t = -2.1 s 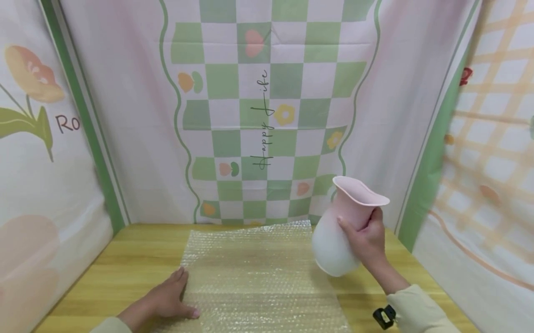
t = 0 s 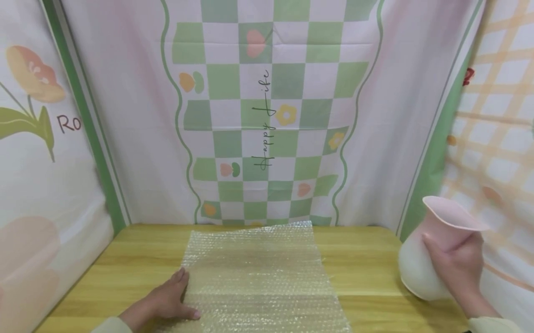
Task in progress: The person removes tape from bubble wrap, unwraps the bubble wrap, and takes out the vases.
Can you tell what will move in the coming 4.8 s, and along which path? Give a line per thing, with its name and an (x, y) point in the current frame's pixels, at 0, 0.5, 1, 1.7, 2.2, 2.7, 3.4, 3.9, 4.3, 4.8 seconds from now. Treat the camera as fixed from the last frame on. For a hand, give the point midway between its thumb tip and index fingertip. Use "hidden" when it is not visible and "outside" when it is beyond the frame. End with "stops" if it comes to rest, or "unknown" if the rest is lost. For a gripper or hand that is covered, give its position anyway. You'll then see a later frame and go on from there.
right hand: (453, 229) (457, 233) (454, 234) (454, 233) (454, 233) (450, 232) (459, 238) (456, 240) (448, 248) (410, 244)

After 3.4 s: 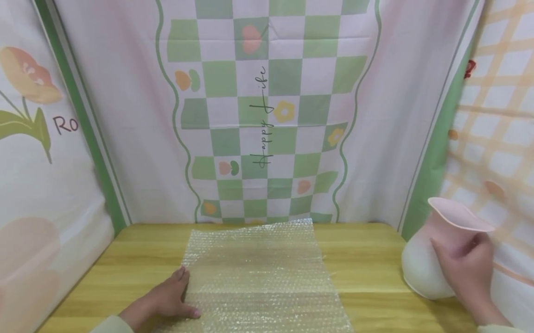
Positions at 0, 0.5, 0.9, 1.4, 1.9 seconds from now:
right hand: (460, 234) (458, 236) (450, 244) (410, 241) unknown

